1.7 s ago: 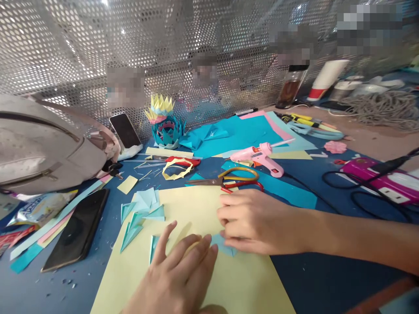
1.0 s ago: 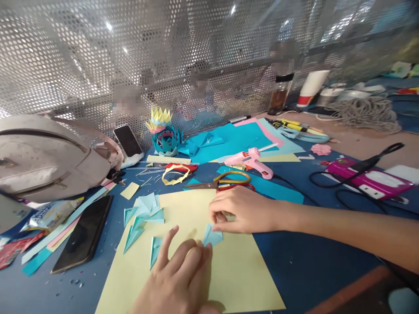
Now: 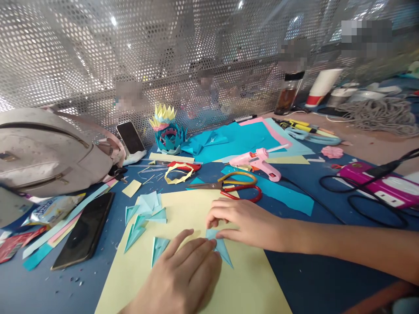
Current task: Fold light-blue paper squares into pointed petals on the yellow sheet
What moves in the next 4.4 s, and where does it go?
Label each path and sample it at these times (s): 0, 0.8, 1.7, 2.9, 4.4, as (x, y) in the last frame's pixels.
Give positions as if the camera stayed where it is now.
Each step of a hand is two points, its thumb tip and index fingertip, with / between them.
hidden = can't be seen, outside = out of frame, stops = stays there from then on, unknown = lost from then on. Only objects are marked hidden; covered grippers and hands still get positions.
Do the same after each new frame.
light-blue folded paper petal: (219, 245) (218, 248) (220, 254) (220, 249) (228, 264)
left hand: (210, 269)/(219, 257) (208, 246)/(211, 255) (210, 248)/(214, 254) (207, 242)/(211, 249) (228, 305)/(224, 273)
right hand: (215, 237)/(211, 231) (213, 240)/(209, 231) (212, 245)/(216, 245) (220, 248)/(222, 240) (244, 302)/(239, 281)

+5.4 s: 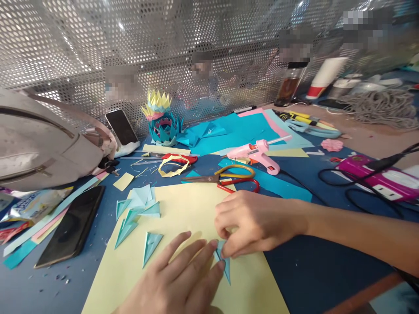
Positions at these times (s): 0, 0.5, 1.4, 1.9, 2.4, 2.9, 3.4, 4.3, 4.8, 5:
light-blue folded paper petal: (224, 260) (226, 263) (227, 255) (227, 256) (226, 254) (227, 256) (225, 254) (225, 255) (221, 247) (220, 247)
left hand: (223, 309)/(222, 265) outside/(223, 266) outside/(226, 266) outside/(227, 257) outside/(228, 258) (218, 295)/(225, 272) (224, 300)/(237, 273) (222, 300)/(223, 273) (212, 243)/(207, 234) (213, 243)/(206, 237)
right hand: (228, 260)/(227, 256) (220, 250)/(226, 247) (228, 255)/(228, 245) (221, 245)/(223, 238) (219, 246)/(223, 240) (221, 250)/(223, 246) (219, 250)/(221, 242) (216, 259)/(220, 240) (214, 247)/(217, 230) (213, 248)/(217, 229)

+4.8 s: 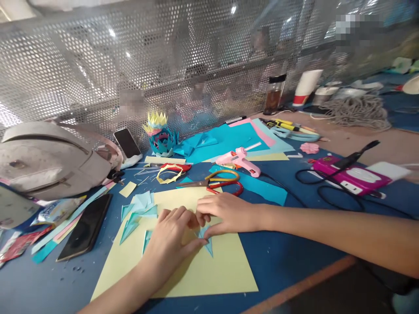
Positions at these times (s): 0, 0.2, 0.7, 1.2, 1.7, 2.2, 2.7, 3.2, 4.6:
light-blue folded paper petal: (207, 239) (206, 239) (207, 240) (209, 239) (205, 231) (200, 220) (201, 222) (193, 214) (163, 220)
left hand: (201, 237)/(196, 229) (201, 237)/(195, 231) (200, 240)/(195, 234) (200, 239)/(195, 240) (200, 228)/(197, 229) (198, 221)/(191, 231) (202, 220)/(196, 230) (186, 205)/(184, 204) (140, 194)/(139, 187)
right hand: (199, 238)/(204, 225) (198, 238)/(204, 224) (198, 240)/(204, 228) (198, 235)/(204, 225) (195, 232)/(207, 230) (194, 236)/(213, 235) (197, 236)/(215, 249) (199, 236)/(212, 246) (197, 230)/(207, 241)

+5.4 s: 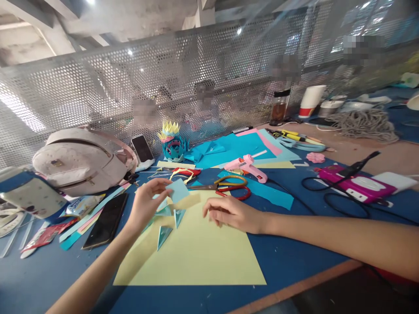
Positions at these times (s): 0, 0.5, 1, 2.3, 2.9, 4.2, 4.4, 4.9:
light-blue paper square: (177, 191) (202, 206) (202, 213) (203, 213) (208, 211) (204, 207) (204, 208) (200, 212)
left hand: (172, 187)/(170, 182) (196, 209)/(200, 203) (201, 211)/(201, 205) (195, 202)/(195, 202) (208, 220)/(205, 208) (202, 202)/(214, 217) (212, 212)/(213, 219) (215, 216)/(214, 214)
right hand: (207, 213)/(205, 217) (207, 204)/(211, 204) (207, 214)/(203, 213) (205, 216)/(221, 224) (207, 207)/(214, 208) (209, 203)/(214, 211) (208, 205)/(208, 206) (210, 217)/(209, 214)

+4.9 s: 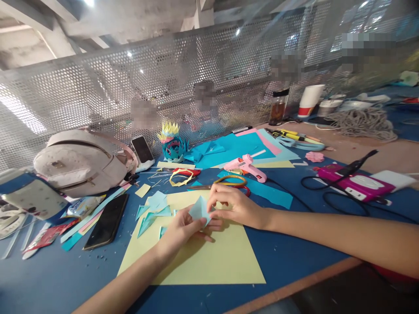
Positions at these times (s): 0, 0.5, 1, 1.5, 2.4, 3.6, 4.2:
light-blue paper square: (200, 211) (201, 212) (201, 213) (201, 213) (202, 206) (202, 204) (204, 198)
left hand: (214, 216)/(213, 213) (213, 219)/(213, 213) (219, 222)/(218, 213) (224, 220)/(220, 216) (219, 214)/(222, 224) (216, 210)/(220, 224) (209, 205)/(213, 216)
right hand: (209, 216)/(208, 213) (208, 219)/(208, 216) (202, 216)/(208, 213) (204, 217)/(205, 210) (204, 211)/(204, 194) (204, 201)/(213, 206) (207, 193)/(219, 201)

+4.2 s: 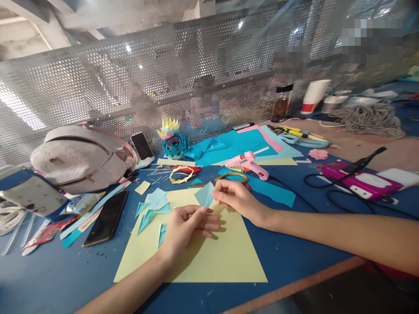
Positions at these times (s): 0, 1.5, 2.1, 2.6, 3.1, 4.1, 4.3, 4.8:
light-blue paper square: (205, 195) (198, 191) (208, 202) (209, 210) (207, 213) (205, 214) (205, 213) (213, 221)
left hand: (211, 203)/(214, 214) (204, 200)/(198, 210) (205, 202)/(200, 207) (207, 203)/(206, 207) (204, 201)/(205, 205) (200, 198)/(203, 208) (200, 198)/(205, 207) (210, 206)/(215, 213)
right hand: (209, 191)/(220, 199) (208, 200)/(219, 202) (206, 210)/(214, 212) (210, 209)/(203, 203) (212, 207)/(198, 204) (211, 213)/(197, 208) (213, 213)/(198, 210) (205, 219)/(193, 206)

